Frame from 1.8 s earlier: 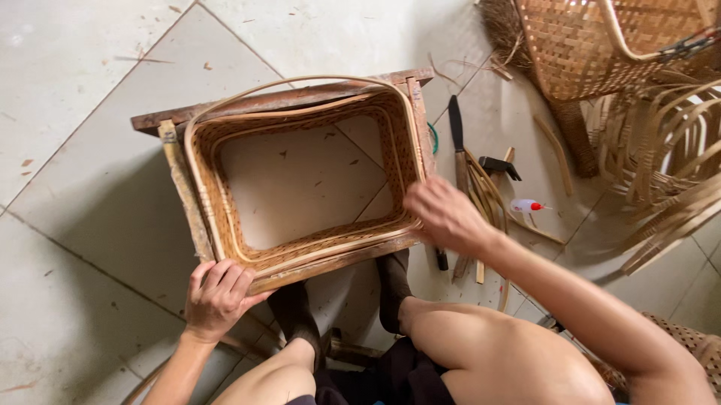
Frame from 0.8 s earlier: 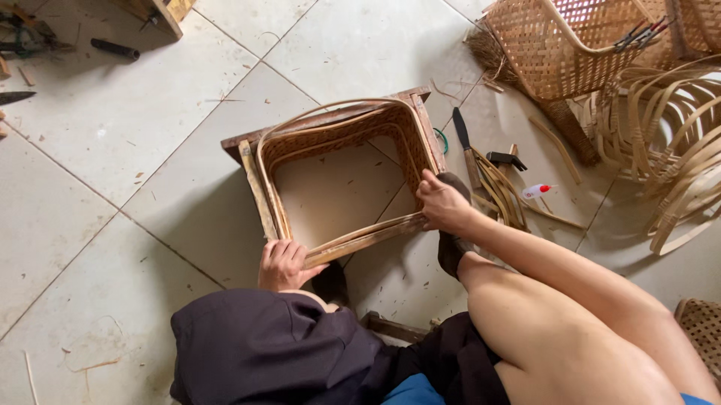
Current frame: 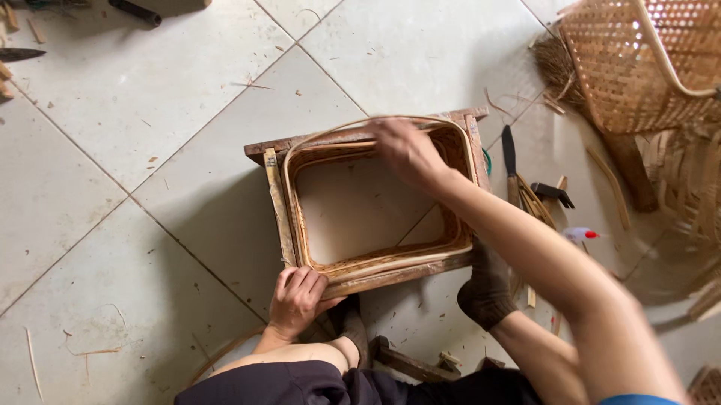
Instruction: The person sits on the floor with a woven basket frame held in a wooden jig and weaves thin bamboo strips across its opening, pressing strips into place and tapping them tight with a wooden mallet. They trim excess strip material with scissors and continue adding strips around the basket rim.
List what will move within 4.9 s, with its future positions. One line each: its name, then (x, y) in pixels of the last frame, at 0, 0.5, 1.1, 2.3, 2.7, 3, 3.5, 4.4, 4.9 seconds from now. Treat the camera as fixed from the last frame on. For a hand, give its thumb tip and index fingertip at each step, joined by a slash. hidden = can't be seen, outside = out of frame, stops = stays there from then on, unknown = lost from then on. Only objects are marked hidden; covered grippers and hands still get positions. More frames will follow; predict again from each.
thin bamboo rim hoop: (377, 197) (384, 204) (389, 209) (385, 208) (377, 204) (375, 205) (372, 205) stops
left hand: (345, 297)/(323, 280) (287, 183)/(273, 183) (295, 183)/(264, 184) (290, 161)/(289, 159) (368, 162)/(377, 145) (384, 163)/(385, 154) (386, 161)/(390, 154) (385, 173)/(387, 169) (387, 165)/(384, 157)
right hand: (382, 151)/(371, 135) (367, 141)/(368, 138) (377, 171)/(377, 167) (375, 168)/(371, 163) (390, 172)/(382, 154) (465, 181)/(482, 167) (468, 182)/(485, 167) (474, 164)/(474, 167) (475, 177)/(489, 177)

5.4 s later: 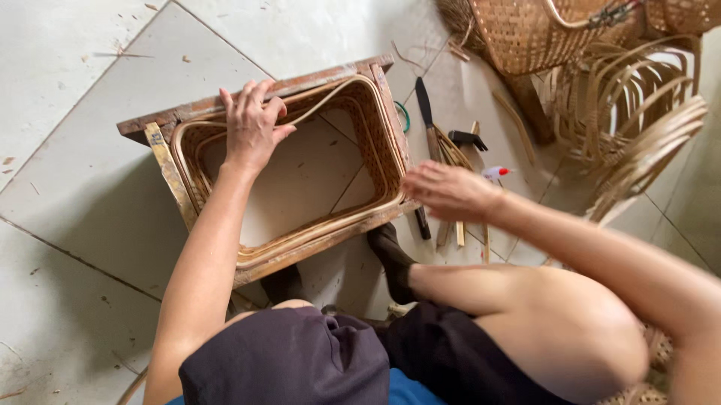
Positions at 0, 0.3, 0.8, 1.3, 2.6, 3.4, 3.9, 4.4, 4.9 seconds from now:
woven basket in wooden jig: (284, 171) (283, 177) (296, 184) (296, 184) (278, 180) stops
green-handled scissors: (402, 117) (402, 117) (402, 117) (402, 117) (402, 117) (415, 116) (420, 196) (443, 209) (438, 187)
left hand: (294, 129)/(281, 110) (290, 144)/(269, 94) (318, 137)/(275, 97) (319, 139)/(275, 100) (366, 233)/(365, 224) (346, 200)/(345, 187) (379, 228)/(384, 225) (401, 236)/(404, 232) (381, 220)/(382, 213)
right hand: (427, 207)/(401, 183) (399, 223)/(388, 206) (302, 264)/(309, 251) (298, 261)/(293, 250) (427, 193)/(427, 192) (396, 124)/(409, 124) (424, 223)/(422, 203) (410, 236)/(424, 221) (419, 201)/(431, 206)

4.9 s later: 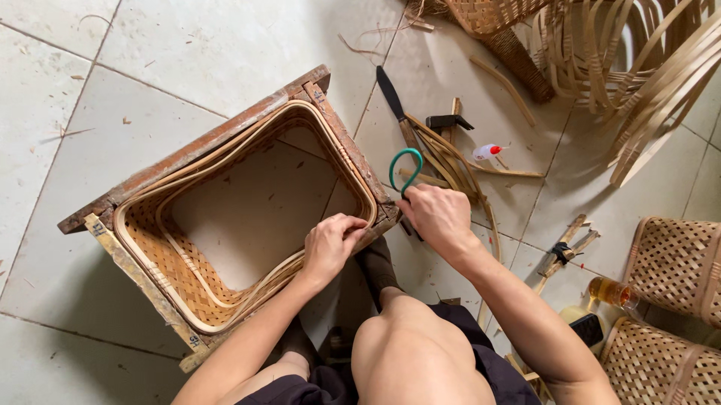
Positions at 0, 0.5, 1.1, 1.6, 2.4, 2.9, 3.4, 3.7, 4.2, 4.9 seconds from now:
woven basket in wooden jig: (246, 214) (246, 214) (244, 215) (246, 215) (248, 213) (248, 213) (247, 214) (251, 214) (272, 204) (272, 202)
thin bamboo rim hoop: (246, 214) (246, 214) (244, 215) (246, 215) (247, 213) (248, 213) (246, 214) (250, 214) (270, 204) (269, 202)
green-handled scissors: (406, 194) (382, 194) (393, 191) (390, 192) (391, 207) (393, 213) (401, 208) (391, 106) (366, 107) (366, 107)
left hand: (364, 230)/(364, 222) (364, 230)/(363, 222) (363, 230)/(361, 223) (365, 229)/(362, 222) (371, 223)/(366, 219) (369, 225)/(363, 219) (356, 231)/(356, 225) (311, 286)/(283, 250) (333, 279)/(309, 238) (311, 267)/(314, 244)
right hand: (399, 202)/(414, 205) (401, 204)/(402, 201) (392, 200)/(408, 199) (396, 206)/(414, 202) (392, 219)/(414, 217) (396, 223)/(407, 218) (406, 216)/(424, 209) (390, 110)/(400, 110) (363, 46)/(354, 51) (168, 272)/(194, 264)

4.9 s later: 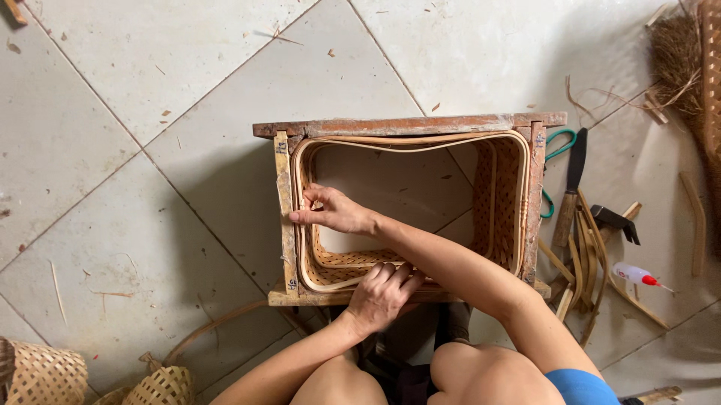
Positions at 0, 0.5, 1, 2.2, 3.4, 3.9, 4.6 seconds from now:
woven basket in wooden jig: (410, 211) (412, 210) (410, 209) (348, 142) (382, 249) stops
thin bamboo rim hoop: (410, 211) (410, 210) (409, 209) (385, 166) (384, 247) stops
long bamboo brace strip: hidden hidden hidden hidden (479, 252) (460, 243) (416, 204)
left hand: (404, 287)/(419, 269) (409, 291)/(420, 269) (410, 292)/(419, 270) (426, 266)/(418, 230) (504, 285)/(498, 272) (485, 286)/(485, 272) (460, 250)/(457, 232)
right hand: (291, 219)/(310, 221) (294, 216)/(306, 217) (294, 219)/(313, 215) (574, 313)/(584, 310) (451, 156)/(456, 146) (414, 158)/(428, 153) (369, 146)/(371, 134)

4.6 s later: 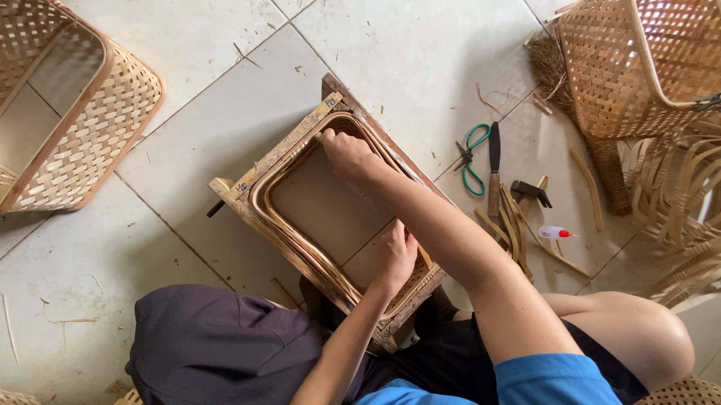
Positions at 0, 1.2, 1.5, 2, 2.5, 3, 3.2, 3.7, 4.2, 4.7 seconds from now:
woven basket in wooden jig: (344, 214) (344, 214) (344, 214) (344, 214) (344, 214) (344, 214) (344, 214) (344, 214) (353, 202) (366, 139)
long bamboo brace strip: hidden (535, 249) (524, 247) (450, 225) (387, 234) (364, 217) (355, 219) (362, 207) (363, 177) (363, 177)
left hand: (413, 226)/(409, 213) (350, 300)/(350, 287) (341, 310)/(342, 294) (421, 271)/(424, 245) (406, 268)/(407, 268) (396, 249)/(398, 250) (386, 241)/(384, 237) (388, 218)/(382, 219) (306, 350)/(281, 311) (351, 221)/(354, 177)
right hand: (328, 148)/(329, 139) (524, 261)/(523, 256) (502, 219)/(506, 217) (389, 119)/(386, 121) (338, 164)/(349, 165) (318, 172)/(314, 160) (308, 174)/(305, 168) (328, 185)/(320, 154) (370, 314)/(361, 275) (484, 182)/(485, 153)

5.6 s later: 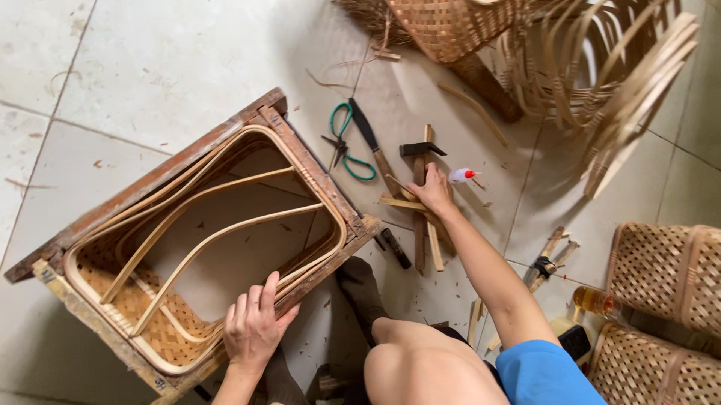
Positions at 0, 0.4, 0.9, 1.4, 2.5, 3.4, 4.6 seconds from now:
woven basket in wooden jig: (205, 247) (210, 242) (210, 240) (210, 239) (216, 238) (212, 242) (226, 249)
hammer with black head and wooden handle: (420, 194) (429, 159) (408, 211) (408, 235) (342, 138) (395, 132) (395, 132)
short flat bamboo piece: (403, 204) (403, 204) (403, 204) (403, 204) (403, 204) (403, 204) (355, 155)
left hand: (295, 307)/(274, 275) (298, 301)/(274, 270) (299, 294)/(276, 266) (298, 297)/(280, 267) (301, 294)/(281, 264) (307, 296)/(281, 268) (290, 318)/(280, 302)
right hand: (405, 179)/(425, 164) (415, 143)/(432, 125) (391, 209)/(389, 201) (369, 230)/(367, 220) (319, 136)/(314, 112) (378, 205)/(360, 203) (363, 162)/(355, 150)

